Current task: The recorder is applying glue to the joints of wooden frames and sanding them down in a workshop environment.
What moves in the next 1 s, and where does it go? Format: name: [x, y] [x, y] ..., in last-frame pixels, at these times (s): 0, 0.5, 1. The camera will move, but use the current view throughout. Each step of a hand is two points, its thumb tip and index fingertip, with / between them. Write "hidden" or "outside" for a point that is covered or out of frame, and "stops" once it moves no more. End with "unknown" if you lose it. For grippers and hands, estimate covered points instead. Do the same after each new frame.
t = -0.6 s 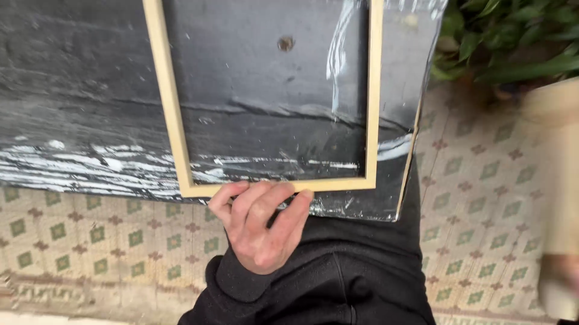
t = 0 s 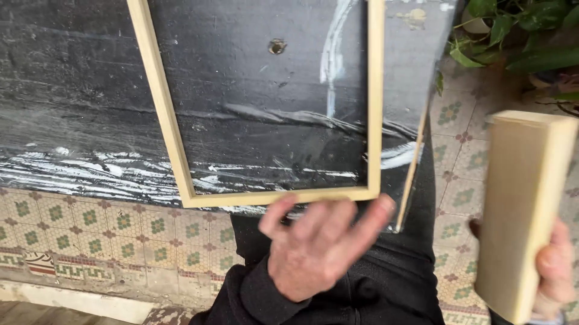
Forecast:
light wooden block: [523, 212] [534, 180] [471, 122]
left hand: [366, 221]/[383, 204] [483, 296]/[498, 228] [420, 262]/[406, 175]
right hand: [495, 233]/[496, 184] [534, 229]/[531, 176] outside

